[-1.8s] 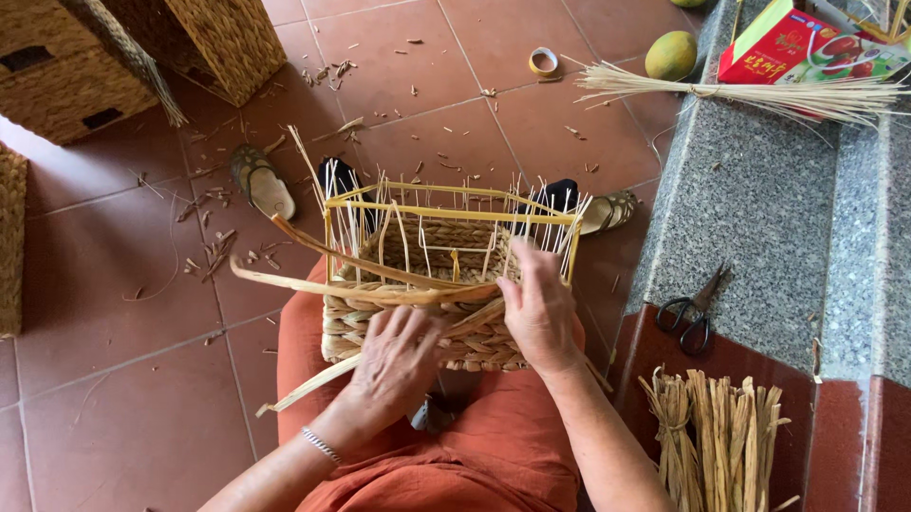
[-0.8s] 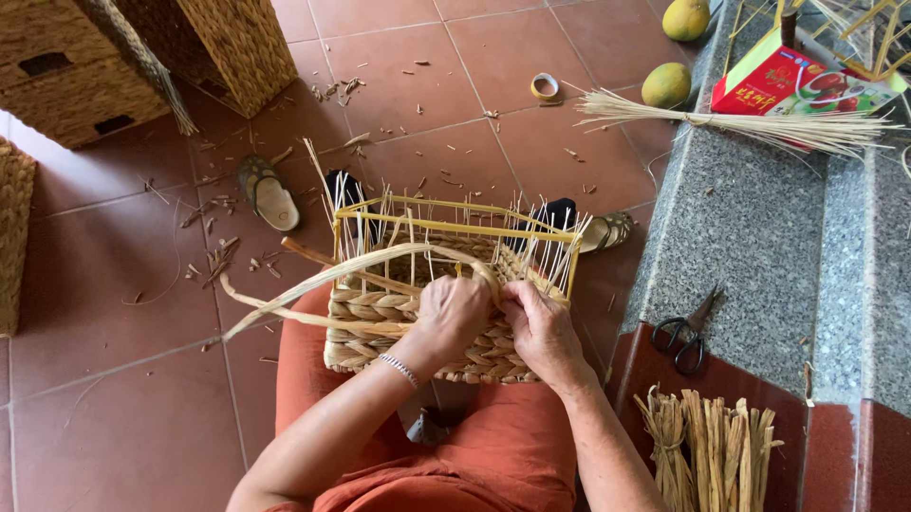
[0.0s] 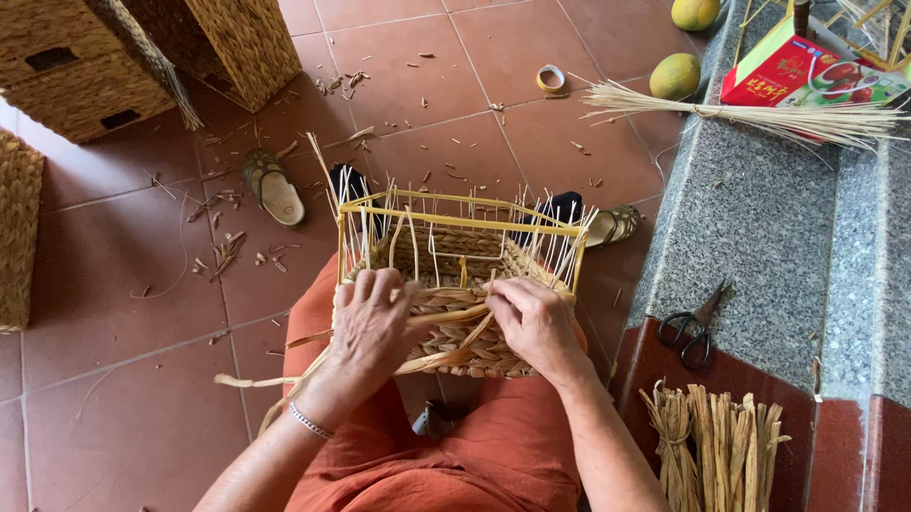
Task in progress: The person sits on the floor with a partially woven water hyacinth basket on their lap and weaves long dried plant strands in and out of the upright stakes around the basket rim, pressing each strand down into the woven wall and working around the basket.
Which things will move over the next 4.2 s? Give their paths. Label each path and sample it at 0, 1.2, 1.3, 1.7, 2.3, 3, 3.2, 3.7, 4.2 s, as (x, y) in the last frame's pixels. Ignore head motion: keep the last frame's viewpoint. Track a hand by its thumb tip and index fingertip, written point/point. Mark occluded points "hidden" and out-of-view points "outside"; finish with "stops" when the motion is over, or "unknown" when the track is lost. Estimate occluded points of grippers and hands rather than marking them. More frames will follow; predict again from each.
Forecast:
long pale water hyacinth strand: (335, 374) (260, 333) (281, 328) (300, 295) (306, 302) (311, 311) (320, 319) (330, 348) (317, 357)
long tan water hyacinth strand: (320, 363) (285, 320) (285, 323) (304, 302) (314, 241) (357, 323) (396, 322) (387, 393) (572, 275)
short brown water hyacinth strand: (370, 327) (396, 322) (396, 323) hidden hidden hidden hidden hidden hidden
left hand: (427, 325)/(421, 291) (391, 332)/(395, 310) (396, 332)/(394, 312) (429, 357)/(445, 326) (448, 281)/(452, 283) (457, 276)/(459, 273) (460, 278)/(455, 272) (446, 296)/(441, 291) (447, 300)/(439, 286)
right hand: (494, 296)/(493, 289) (484, 318)/(473, 288) (481, 319)/(471, 290) (484, 297)/(482, 289) (488, 280)/(485, 267) (481, 277)/(499, 257) (486, 267)/(490, 254) (475, 293)/(480, 278) (539, 269)/(525, 269)

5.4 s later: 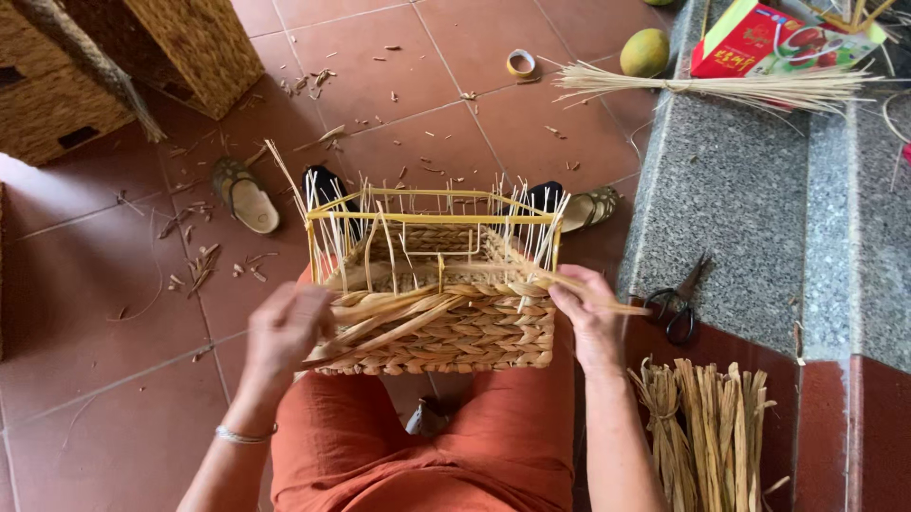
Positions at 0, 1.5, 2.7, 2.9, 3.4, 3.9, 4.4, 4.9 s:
long pale water hyacinth strand: (384, 334) (351, 334) (364, 325) (364, 322) (230, 317) (326, 217) (347, 268) (335, 275)
long tan water hyacinth strand: (576, 289) (245, 310) (324, 306) (324, 305) (351, 300) (295, 308) (305, 323) (303, 376)
short brown water hyacinth strand: (370, 324) (337, 333) (342, 334) (342, 327) (361, 319) (416, 251) (424, 264) hidden
left hand: (311, 300)/(319, 297) (167, 298)/(213, 297) (343, 357)/(328, 319) (338, 342)/(346, 324) (320, 312)/(331, 288) (397, 306)/(392, 301) (412, 287)/(413, 287) (414, 332)/(410, 304)
right hand: (558, 287)/(562, 277) (527, 305)/(539, 304) (451, 309)/(441, 288) (447, 315)/(428, 289) (438, 318)/(420, 286) (430, 302)/(430, 285) (436, 297)/(430, 282) (423, 290)/(413, 287)

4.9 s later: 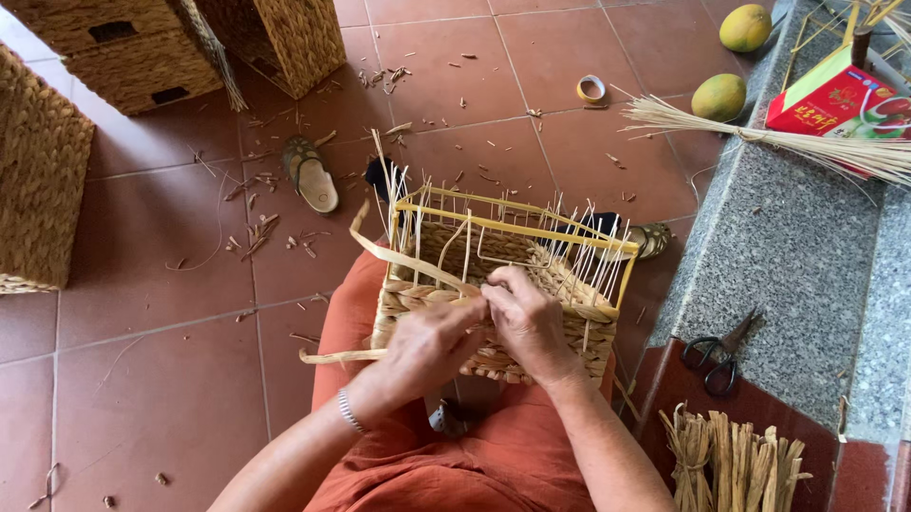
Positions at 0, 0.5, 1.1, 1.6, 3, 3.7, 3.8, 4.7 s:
long pale water hyacinth strand: (406, 263) (364, 283) (282, 295) (391, 300) (413, 330) (417, 317) (416, 318) (387, 197)
long tan water hyacinth strand: (370, 354) (427, 341) (423, 339) (409, 292) (414, 284) (376, 289) (382, 289) (343, 304)
short brown water hyacinth strand: hidden hidden hidden hidden (413, 351) (441, 326) hidden hidden
left hand: (480, 332)/(482, 304) (435, 306)/(434, 289) (371, 297)/(390, 275) (407, 323)/(419, 293) (396, 292)/(393, 257) (412, 340)/(397, 312) (410, 339)/(399, 317) (438, 255)/(437, 245)
right hand: (492, 293)/(485, 288) (496, 289)/(498, 294) (490, 276)/(485, 272) (480, 301)/(474, 284) (466, 292)/(465, 290) (462, 277)/(461, 272) (459, 279)/(451, 275) (462, 286)/(464, 278)

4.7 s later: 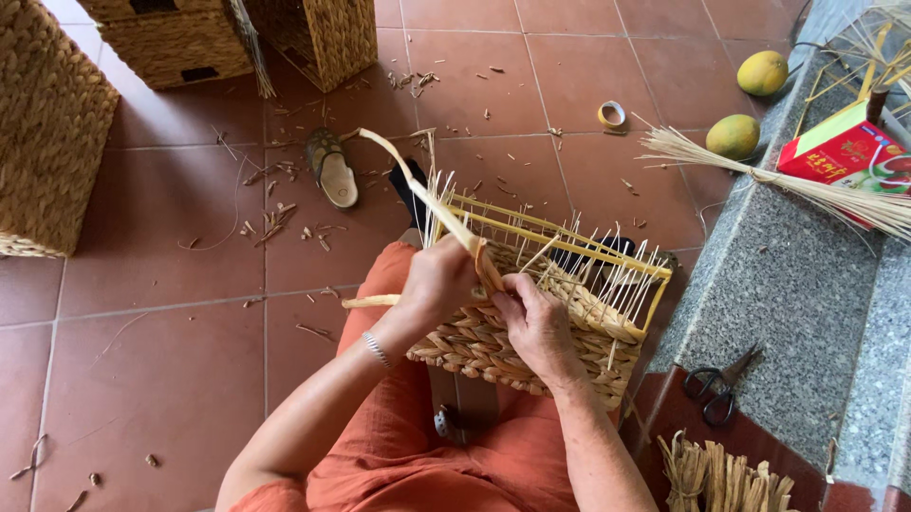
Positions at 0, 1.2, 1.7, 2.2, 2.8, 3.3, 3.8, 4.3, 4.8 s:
long pale water hyacinth strand: (427, 199) (426, 343) (428, 342) (395, 290) (321, 214) (440, 228) (410, 327) (327, 278) (347, 295)
long tan water hyacinth strand: (377, 300) (452, 287) (454, 287) (444, 329) (332, 304) (337, 317) (403, 334) (405, 328) (430, 308)
left hand: (476, 262)/(474, 252) (424, 284)/(410, 284) (422, 281)/(417, 284) (422, 326)/(417, 297) (420, 298)/(437, 275) (451, 257)/(453, 254) (431, 284)/(427, 251) (412, 273)/(401, 264) (408, 320)/(401, 318)
right hand: (497, 294)/(500, 287) (491, 280)/(494, 277) (571, 332)/(569, 331) (477, 287)/(468, 276) (466, 291)/(463, 278) (475, 285)/(468, 277) (458, 285)/(455, 276) (461, 272)/(466, 271) (443, 279)/(439, 269)

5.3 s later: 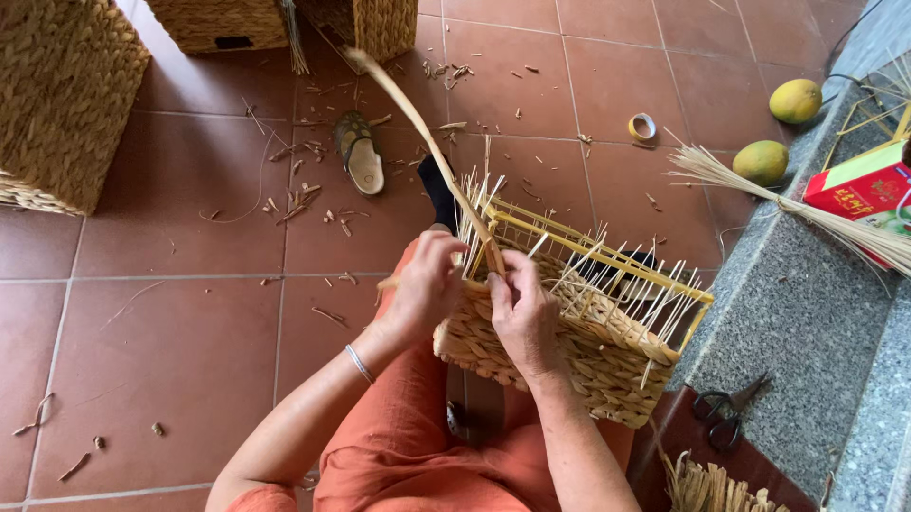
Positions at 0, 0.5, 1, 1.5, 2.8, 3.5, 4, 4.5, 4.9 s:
partially woven basket with yellow frame: (567, 313) (563, 311) (558, 309) (576, 312) (568, 316) (504, 241) (528, 280) (554, 278) (554, 280)
long pale water hyacinth strand: (427, 142) (534, 173) (526, 204) (398, 258) (426, 253) (502, 217) (516, 287) (541, 281) (547, 287)
long tan water hyacinth strand: (391, 283) (440, 312) (423, 322) (427, 317) (437, 272) (582, 261) (550, 337) (617, 323) (643, 301)
left hand: (461, 280)/(474, 256) (469, 262)/(483, 245) (450, 259)/(454, 253) (374, 226)/(380, 232) (414, 265)/(408, 244) (345, 219)/(339, 208) (392, 274)/(387, 235) (594, 330)/(601, 323) (641, 317)/(639, 287)
right hand: (494, 275)/(502, 264) (474, 284)/(474, 274) (632, 329)/(631, 327) (674, 362)/(682, 355) (473, 271)/(485, 274) (664, 244)/(681, 233) (628, 317)/(628, 305) (632, 316)/(635, 307) (640, 318)/(642, 309)

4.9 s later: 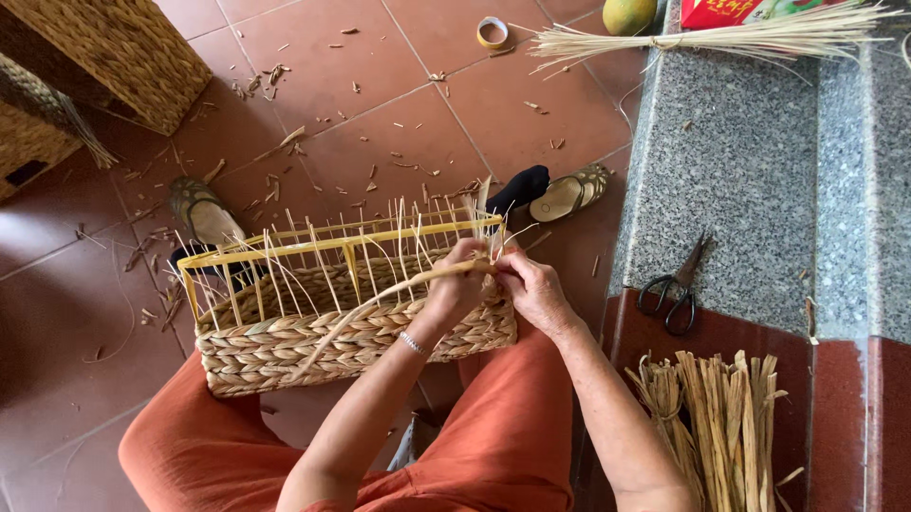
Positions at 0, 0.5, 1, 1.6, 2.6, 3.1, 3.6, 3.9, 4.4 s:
partially woven basket with yellow frame: (350, 304) (350, 305) (353, 303) (369, 299) (354, 311) (348, 309) stops
long pale water hyacinth strand: (377, 299) (366, 335) (392, 311) (392, 302) (363, 314) (363, 314) (426, 300) (371, 311) (376, 309)
long tan water hyacinth strand: (481, 263) (462, 360) (456, 354) (469, 338) (469, 338) (469, 338) (445, 356) (449, 356) (440, 367)
long straight dried hyacinth strand: hidden hidden hidden (729, 464) (486, 354) (362, 358) (224, 362) (332, 330) (337, 325)
left hand: (498, 274)/(483, 243) (474, 329)/(477, 297) (401, 306)/(403, 310) (385, 306)/(376, 299) (470, 351)/(477, 333) unknown
right hand: (500, 273)/(497, 265) (488, 279)/(487, 276) (485, 268)/(492, 269) (717, 402)/(708, 405) (509, 395)/(521, 375) (503, 292)/(503, 277) (485, 279)/(489, 270) (493, 293)/(495, 285) (492, 275)/(495, 268)

